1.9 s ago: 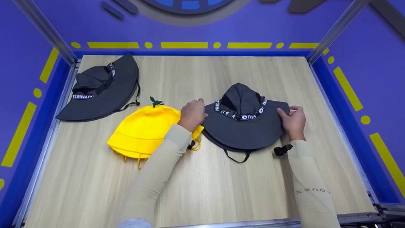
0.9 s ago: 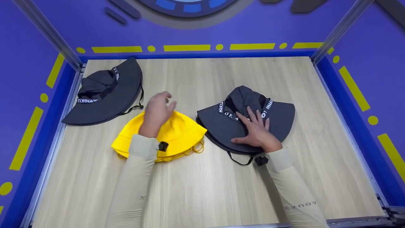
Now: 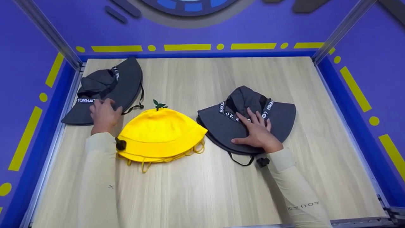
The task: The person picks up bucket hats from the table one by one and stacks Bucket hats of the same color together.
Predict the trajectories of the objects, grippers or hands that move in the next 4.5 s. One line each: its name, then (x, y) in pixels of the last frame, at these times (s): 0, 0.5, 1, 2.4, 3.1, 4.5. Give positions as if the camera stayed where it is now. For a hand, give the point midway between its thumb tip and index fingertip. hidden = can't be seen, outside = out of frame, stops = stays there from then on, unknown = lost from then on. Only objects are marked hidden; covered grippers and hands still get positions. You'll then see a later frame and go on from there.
left hand: (121, 108) (110, 110) (113, 113) (115, 109) (106, 101) unknown

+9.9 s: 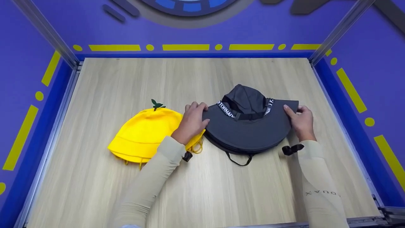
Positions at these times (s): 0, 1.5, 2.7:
left hand: (211, 117) (175, 139) unknown
right hand: (289, 110) (236, 137) unknown

